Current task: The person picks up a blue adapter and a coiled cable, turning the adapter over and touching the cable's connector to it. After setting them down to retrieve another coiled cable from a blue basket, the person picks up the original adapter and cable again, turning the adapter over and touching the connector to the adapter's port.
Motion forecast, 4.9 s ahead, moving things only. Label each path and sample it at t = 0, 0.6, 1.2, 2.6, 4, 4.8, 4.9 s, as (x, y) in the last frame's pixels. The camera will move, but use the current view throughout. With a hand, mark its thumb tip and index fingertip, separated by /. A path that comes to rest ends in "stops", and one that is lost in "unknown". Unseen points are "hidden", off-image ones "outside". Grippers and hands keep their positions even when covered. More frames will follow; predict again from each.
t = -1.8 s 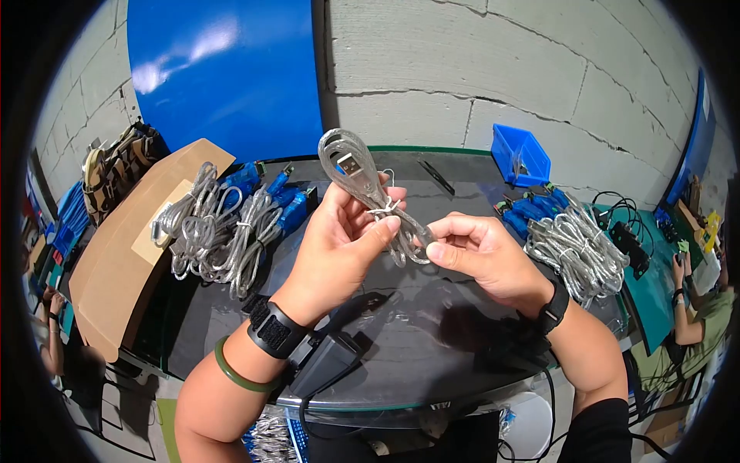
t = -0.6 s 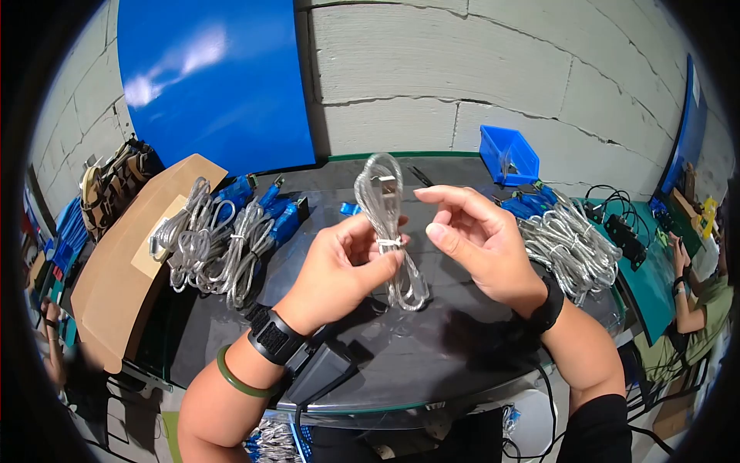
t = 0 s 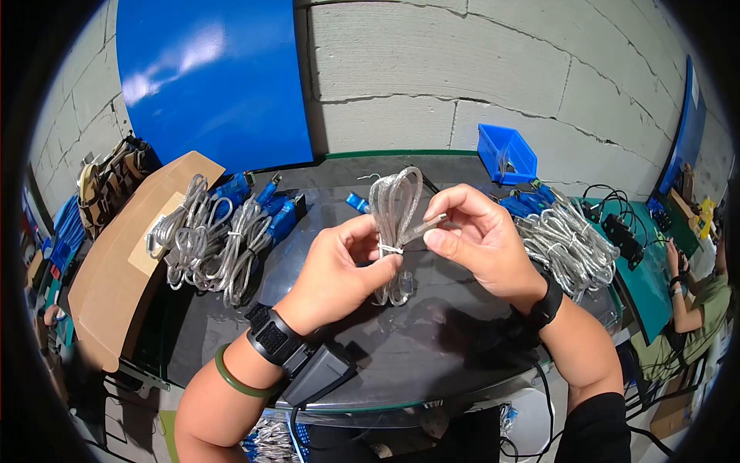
coiled silver USB cable with blue adapter end: (392, 240) (393, 237) (390, 234) (418, 227) (423, 219) stops
left hand: (401, 263)/(406, 236) (402, 262)/(401, 229) (400, 258)/(398, 222) (391, 232)/(372, 191) (389, 226)/(387, 196) (393, 230)/(388, 197) unknown
right hand: (434, 237)/(431, 218) (441, 227)/(446, 193) (443, 226)/(448, 192) (437, 226)/(412, 245) (434, 230)/(416, 212) stops

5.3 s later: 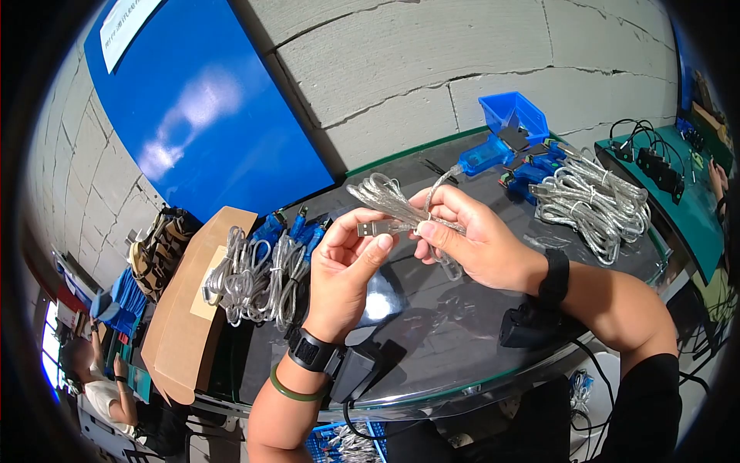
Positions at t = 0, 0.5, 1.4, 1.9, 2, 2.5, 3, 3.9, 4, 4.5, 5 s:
coiled silver USB cable with blue adapter end: (415, 218) (413, 220) (431, 252) (417, 246) (423, 225) (425, 221) (435, 213) (433, 215) (434, 216) stops
left hand: (389, 241)/(380, 212) (394, 246)/(379, 217) (356, 218)/(406, 237) (344, 220)/(355, 205) (340, 217)/(345, 210) (339, 218)/(341, 206) (348, 223)/(336, 196) (347, 223)/(336, 195) (348, 222)/(337, 195) (362, 225)/(347, 199) (360, 224)/(348, 202)

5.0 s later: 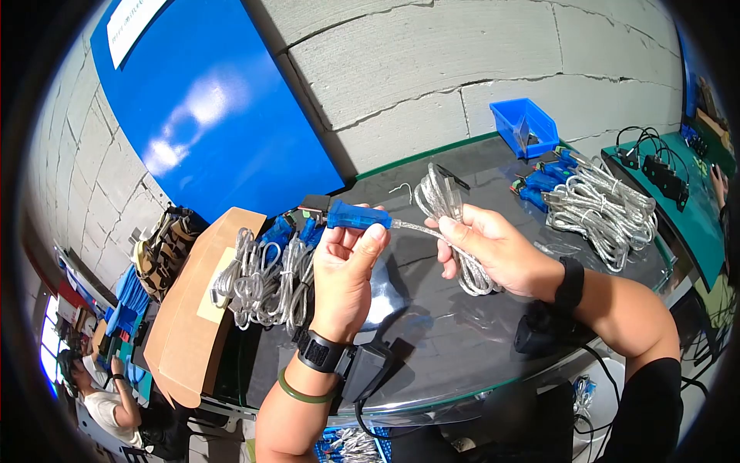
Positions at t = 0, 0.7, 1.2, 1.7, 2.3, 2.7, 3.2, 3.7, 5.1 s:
coiled silver USB cable with blue adapter end: (451, 228) (444, 238) (431, 268) (437, 282) (436, 263) (444, 256) (449, 248) (448, 244) (453, 243)
left hand: (380, 230)/(366, 207) (380, 230)/(370, 212) (392, 239)/(384, 231) (394, 249)/(391, 228) (365, 227)/(360, 206) (332, 216)/(347, 206) (350, 225)/(369, 214) (359, 234)/(375, 220) (373, 243)/(383, 213)
right hand: (446, 223)/(429, 230) (441, 235)/(432, 211) (436, 262)/(415, 243) (437, 263)/(419, 269) (433, 243)/(430, 256) (437, 238)/(431, 244) (436, 231)/(429, 227) (438, 227)/(425, 218) (454, 197)/(439, 220)

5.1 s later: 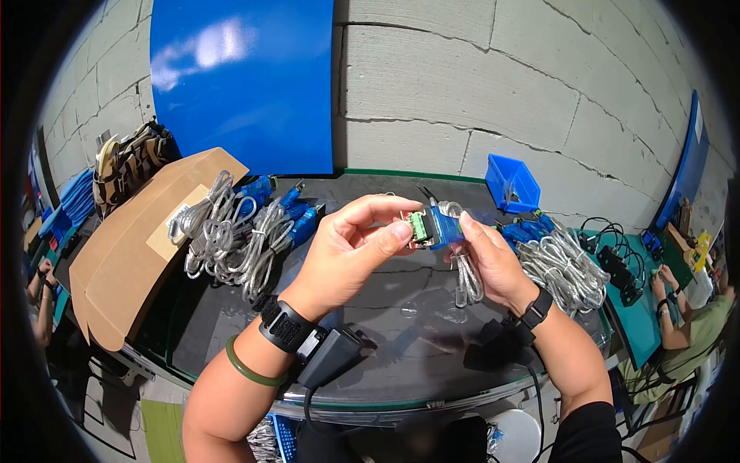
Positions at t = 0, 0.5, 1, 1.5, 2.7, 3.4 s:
left hand: (406, 225)/(415, 204) (412, 235)/(419, 209) (416, 261)/(423, 209) (414, 265)/(428, 213) (407, 250)/(417, 214) (402, 248)/(415, 211)
right hand: (467, 215)/(440, 232) (464, 217)/(432, 228) (462, 219)/(431, 227) (461, 219)/(430, 227) (460, 231)/(440, 214) (459, 233)/(443, 210)

